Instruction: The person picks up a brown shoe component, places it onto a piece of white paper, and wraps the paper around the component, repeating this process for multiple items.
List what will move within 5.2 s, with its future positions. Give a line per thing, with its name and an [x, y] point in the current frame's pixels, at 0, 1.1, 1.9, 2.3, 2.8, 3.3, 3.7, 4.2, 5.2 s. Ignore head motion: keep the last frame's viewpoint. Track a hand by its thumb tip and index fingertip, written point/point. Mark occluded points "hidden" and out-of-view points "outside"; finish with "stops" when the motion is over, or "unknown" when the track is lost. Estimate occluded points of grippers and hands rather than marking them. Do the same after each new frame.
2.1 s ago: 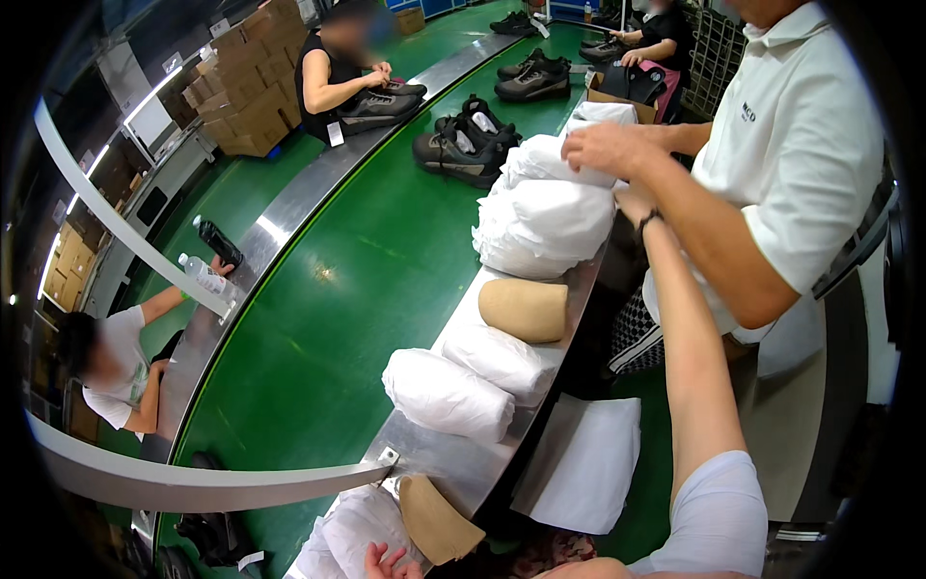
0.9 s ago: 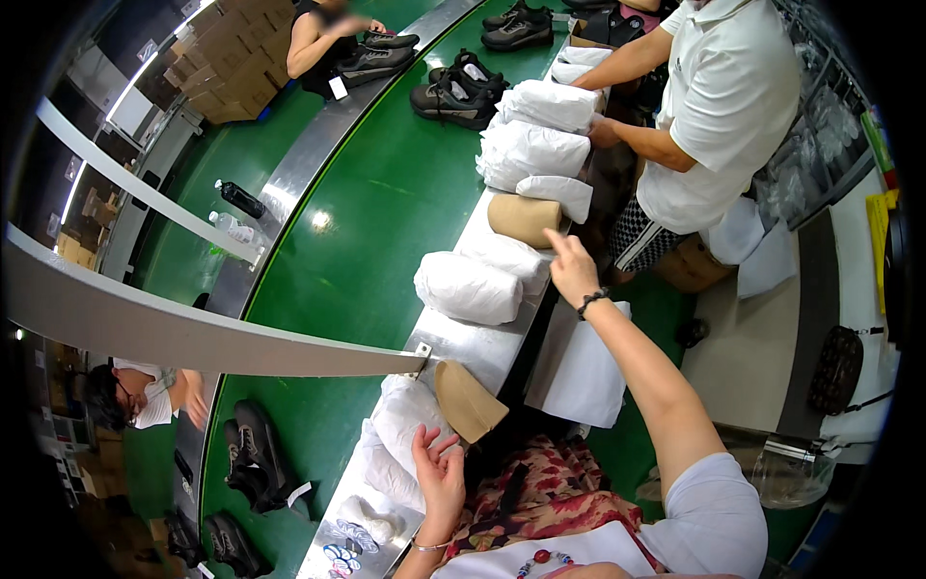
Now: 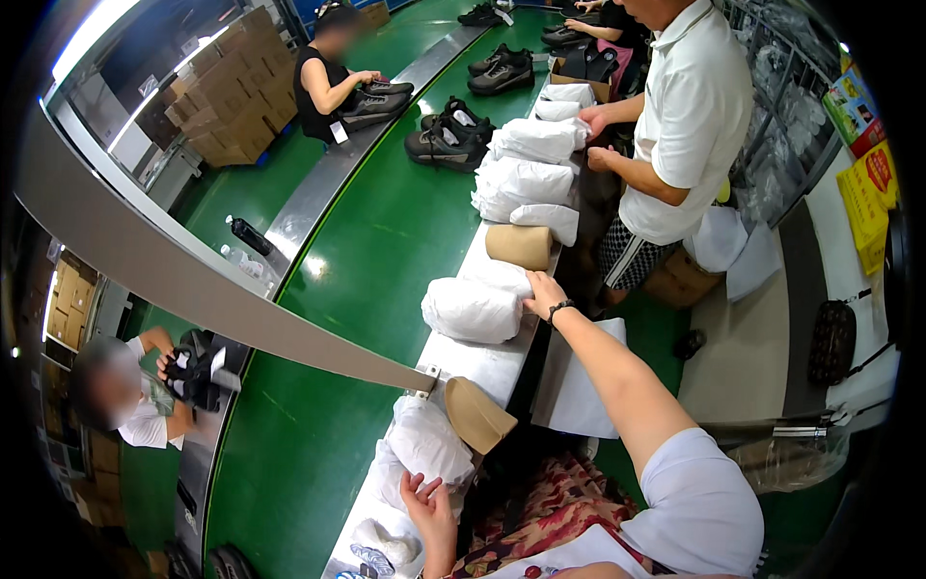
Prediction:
white paper-wrapped shoe insert: [498, 279] [544, 182] [515, 309] [507, 308] [516, 408] [508, 413] [500, 418] [508, 374] [503, 284]
white paper-wrapped shoe insert: hidden [559, 179] [540, 306] [586, 250] [577, 195] [549, 110] [568, 96] hidden hidden
left hand: [442, 488]/[407, 473] [446, 480]/[413, 464] [508, 320]/[523, 309] [487, 328]/[499, 331] [492, 422]/[502, 431] [484, 430]/[495, 436] [478, 431]/[488, 435] [482, 388]/[492, 379] [460, 316]/[440, 320]
right hand: [525, 304]/[528, 274] [584, 187]/[575, 195] [571, 315]/[566, 300] [610, 264]/[605, 262] [587, 212]/[614, 191] [553, 118]/[592, 108] [578, 116]/[602, 110] [546, 393]/[549, 353] [528, 312]/[534, 278]

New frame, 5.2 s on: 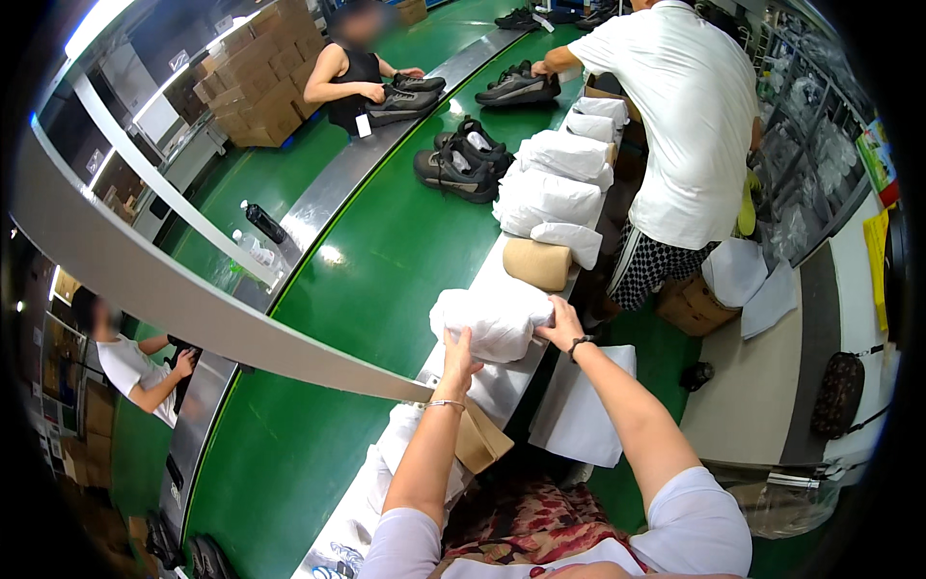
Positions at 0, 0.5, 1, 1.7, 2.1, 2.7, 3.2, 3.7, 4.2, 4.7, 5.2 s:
white paper-wrapped shoe insert: hidden [500, 309] [509, 285] [524, 258] [549, 199] stops
left hand: [470, 328]/[449, 329] [473, 326]/[457, 332] [457, 323]/[458, 327] [489, 290]/[486, 289] [510, 438]/[498, 416] [483, 465]/[469, 445] [483, 475]/[468, 453] [495, 479]/[482, 456] [493, 484]/[480, 462] [448, 499]/[434, 480] [414, 501]/[403, 487]
right hand: [540, 330]/[551, 296] [516, 337]/[532, 298] [534, 315]/[550, 293] [553, 281]/[569, 242] [573, 222]/[587, 185] [564, 202]/[577, 182] [574, 205]/[588, 192] [599, 414]/[598, 407] [599, 427]/[595, 422] [578, 442]/[573, 436] [535, 368]/[536, 358]

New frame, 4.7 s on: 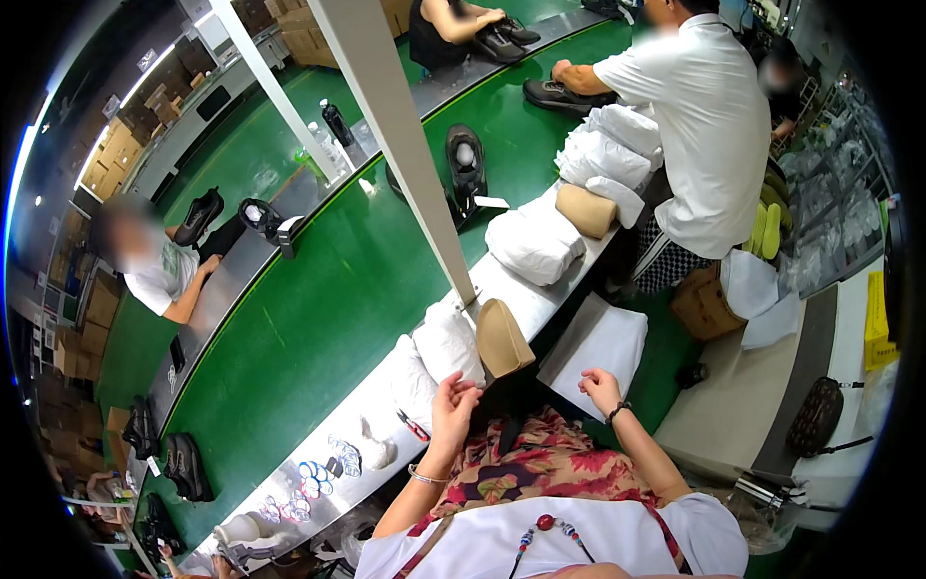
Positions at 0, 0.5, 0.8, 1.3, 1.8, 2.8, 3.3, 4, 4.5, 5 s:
white paper-wrapped shoe insert stack: [527, 248] [527, 248] [528, 246] [532, 248] [525, 245] [506, 292] [496, 267] [500, 268] [499, 261] [507, 241]
white paper-wrapped shoe insert: hidden hidden hidden [542, 246] [594, 247] [532, 266] [535, 248] stops
left hand: [474, 391]/[462, 373] [439, 389]/[430, 376] [426, 390]/[418, 379] [429, 389]/[421, 378] [509, 324]/[505, 316] [501, 241]/[480, 255] [508, 271]/[465, 274] [505, 269]/[459, 272] [507, 266]/[470, 288] [512, 249]/[483, 258]
right hand: [587, 379]/[583, 374] [571, 292]/[572, 285] [561, 263]/[573, 244] [557, 270]/[574, 252] [606, 279]/[613, 274] [549, 278]/[560, 275] [551, 261]/[562, 264] [629, 149]/[634, 142] [512, 282]/[526, 255] [517, 289]/[541, 254]

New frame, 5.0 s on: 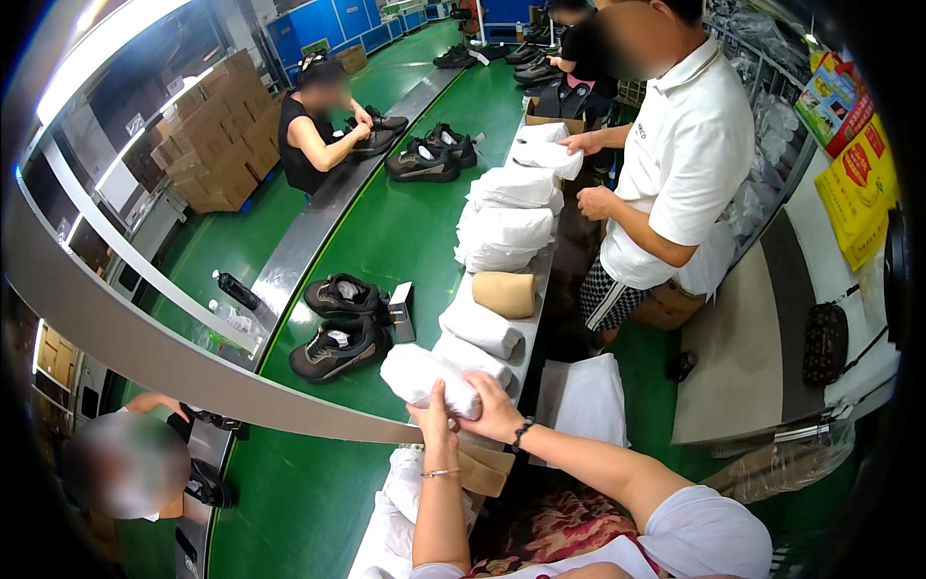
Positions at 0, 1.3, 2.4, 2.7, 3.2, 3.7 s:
white paper-wrapped shoe insert stack: [431, 381] [670, 398] [648, 343] [592, 350] [593, 281] [616, 268]
white paper-wrapped shoe insert bundle: hidden [555, 134] [555, 134] [555, 134] [557, 142] [601, 179]
left hand: [441, 380]/[420, 392] [503, 370]/[494, 353] [623, 369]/[607, 358] [572, 381]/[550, 370] [583, 315]/[554, 321] [605, 286]/[589, 290]
right hand: [463, 417]/[472, 374] [693, 420]/[693, 389] [673, 394]/[667, 340] [650, 238]/[645, 216] [581, 122]/[592, 104] [607, 173]/[577, 161]

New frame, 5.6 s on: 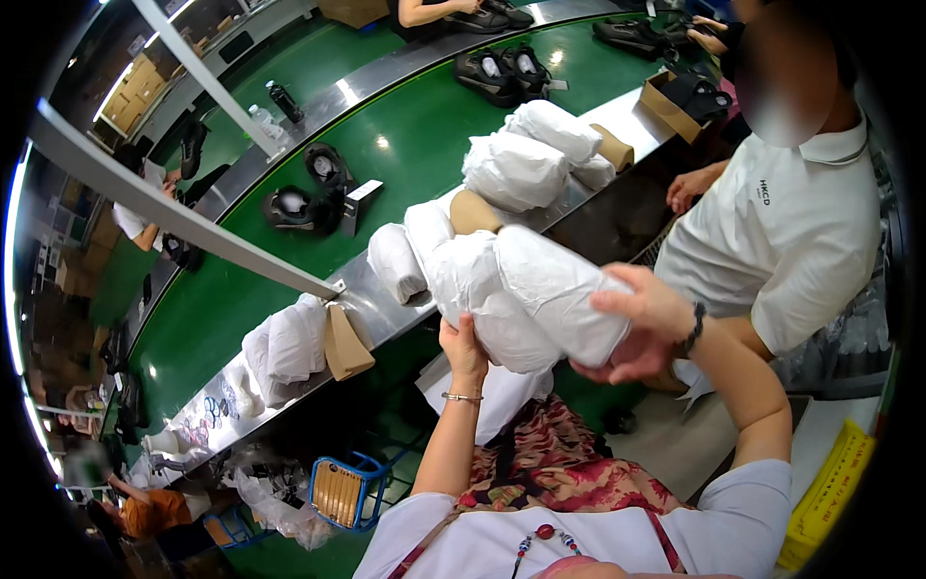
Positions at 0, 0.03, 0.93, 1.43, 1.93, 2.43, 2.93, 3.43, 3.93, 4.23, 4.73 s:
white paper-wrapped shoe insert stack: [485, 301] [476, 302] [401, 374] [405, 389] [399, 425] [409, 374] [449, 369] [477, 348] [560, 314] [588, 293] [618, 238]
white paper-wrapped shoe insert bundle: [564, 294] [554, 307] [414, 378] [408, 398] [410, 430] [424, 384] [461, 374] [495, 347] [581, 303] [605, 280] [629, 229]
left hand: [463, 314]/[465, 296] [458, 317]/[460, 297] [373, 390]/[382, 368] [366, 404]/[387, 382] [357, 439]/[381, 411] [371, 385]/[389, 365] [405, 370]/[433, 346] [439, 351]/[454, 339] [533, 307]/[534, 312] [556, 287]/[562, 299] [474, 406]/[467, 408]
right hand: [597, 303]/[588, 288] [585, 312]/[580, 289] [428, 273]/[425, 234] [408, 278]/[412, 253] [401, 271]/[417, 248] [468, 420]/[476, 349] [517, 233]/[505, 206] [539, 356]/[551, 301] [586, 342]/[594, 327] [606, 311]/[618, 307] [625, 248]/[640, 250]

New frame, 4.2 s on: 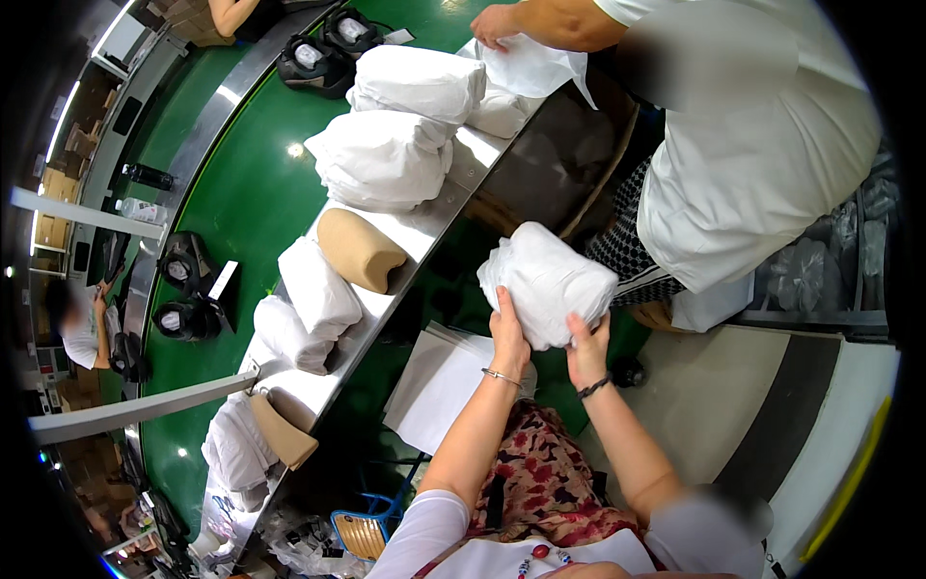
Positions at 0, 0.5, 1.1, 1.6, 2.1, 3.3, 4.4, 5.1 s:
white paper-wrapped shoe insert stack: [544, 287] [569, 190] [573, 189] [533, 203] [542, 194] hidden hidden hidden
white paper-wrapped shoe insert bundle: [560, 276] [581, 184] [581, 185] [536, 201] [544, 192] hidden hidden hidden
left hand: [497, 291]/[514, 294] [452, 437]/[447, 437] [431, 509]/[427, 508] [433, 505]/[426, 504] [442, 527]/[435, 525] [420, 521]/[414, 519] [414, 538]/[422, 538] [404, 532]/[407, 526]
right hand: [572, 315]/[590, 294] [582, 204]/[603, 197] [571, 214]/[602, 191] [533, 221]/[551, 195] [541, 209]/[560, 186] [527, 448]/[532, 442] [440, 556]/[436, 554] [414, 536]/[409, 527]

